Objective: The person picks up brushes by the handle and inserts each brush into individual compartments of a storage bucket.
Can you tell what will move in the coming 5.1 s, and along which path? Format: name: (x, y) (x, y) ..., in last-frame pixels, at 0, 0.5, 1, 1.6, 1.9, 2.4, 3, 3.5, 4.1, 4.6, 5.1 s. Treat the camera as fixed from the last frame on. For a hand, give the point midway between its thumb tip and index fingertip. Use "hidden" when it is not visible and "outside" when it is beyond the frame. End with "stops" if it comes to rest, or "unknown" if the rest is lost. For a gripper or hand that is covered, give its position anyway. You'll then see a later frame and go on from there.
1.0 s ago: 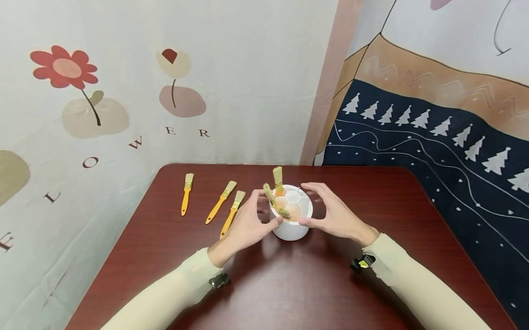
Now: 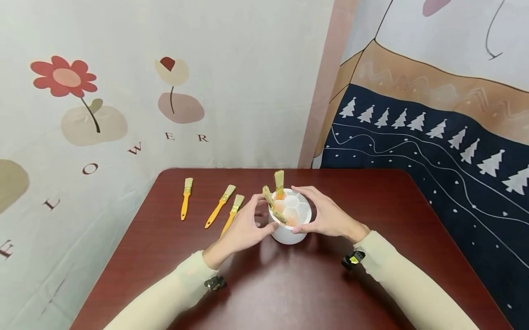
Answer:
yellow-handled paintbrush: (233, 214) (233, 214) (232, 214) (231, 216) (234, 211) (237, 211) (237, 212) (236, 211) (235, 208) (232, 203) (232, 197)
left hand: (267, 212) (237, 204) (225, 212) (227, 211) (229, 211) (232, 211) (233, 211) (233, 211) (231, 208) (229, 201) (229, 194)

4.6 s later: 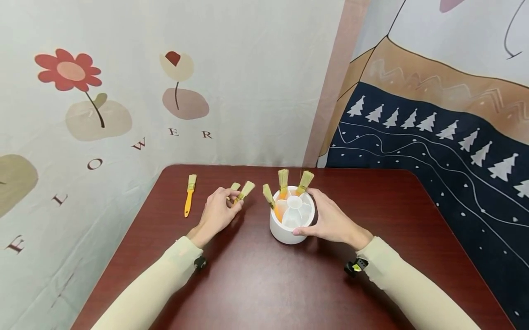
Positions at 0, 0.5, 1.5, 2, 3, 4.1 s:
yellow-handled paintbrush: (237, 202) (237, 196) (247, 191) (257, 192) (267, 198) (275, 209)
left hand: (233, 199) (233, 193) (239, 186) (247, 188) (257, 195) (264, 209)

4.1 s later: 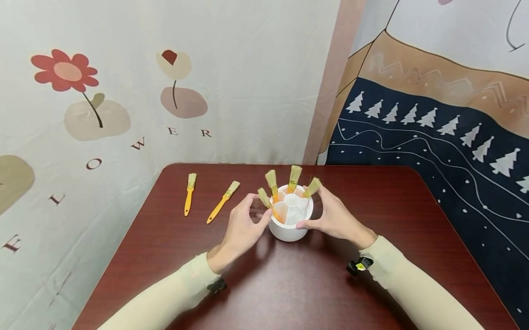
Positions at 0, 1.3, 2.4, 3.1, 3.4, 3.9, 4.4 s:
left hand: (262, 207) (258, 205) (230, 198) (225, 201) (224, 201) (227, 202) (231, 201)

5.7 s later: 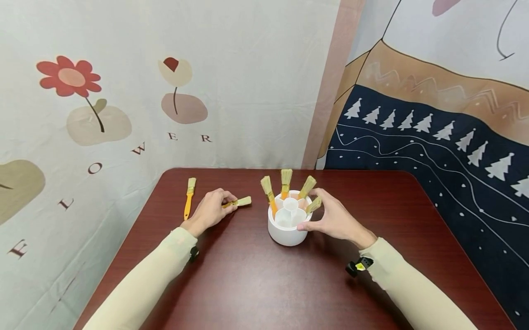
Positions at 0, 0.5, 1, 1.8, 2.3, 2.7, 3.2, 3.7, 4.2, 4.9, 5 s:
yellow-handled paintbrush: (231, 204) (231, 202) (231, 197) (240, 193) (253, 196) (255, 193) (260, 192) (265, 197) (269, 203) stops
left hand: (229, 204) (229, 201) (229, 195) (238, 191) (245, 189) (246, 186) (249, 186) (255, 191) (257, 198) (259, 204) (259, 205)

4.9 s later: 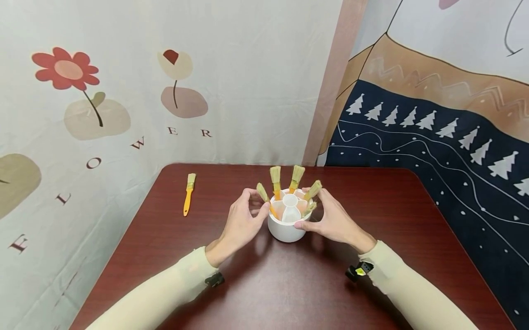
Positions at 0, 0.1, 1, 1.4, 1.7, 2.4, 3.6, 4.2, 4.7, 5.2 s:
yellow-handled paintbrush: (188, 194) (188, 194) (188, 194) (188, 194) (188, 194) (188, 194) (190, 193) (202, 195) (211, 199) (221, 203)
left hand: (259, 201) (259, 202) (256, 203) (251, 203) (244, 202) (223, 196) (192, 194) (202, 199) (210, 204) (217, 207)

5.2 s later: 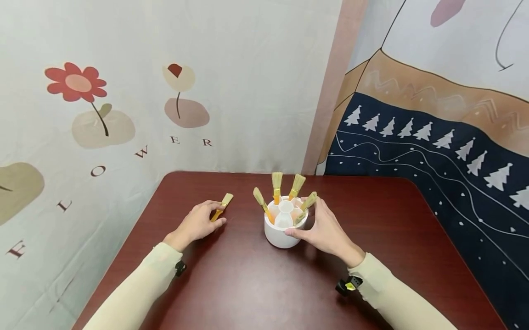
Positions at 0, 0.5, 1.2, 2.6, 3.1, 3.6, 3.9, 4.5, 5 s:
yellow-handled paintbrush: (220, 210) (222, 213) (226, 217) (225, 208) (227, 204) (235, 200) (240, 198) (247, 194) (253, 196)
left hand: (217, 214) (220, 215) (223, 214) (220, 208) (222, 198) (227, 194) (231, 191) (237, 189) (244, 194)

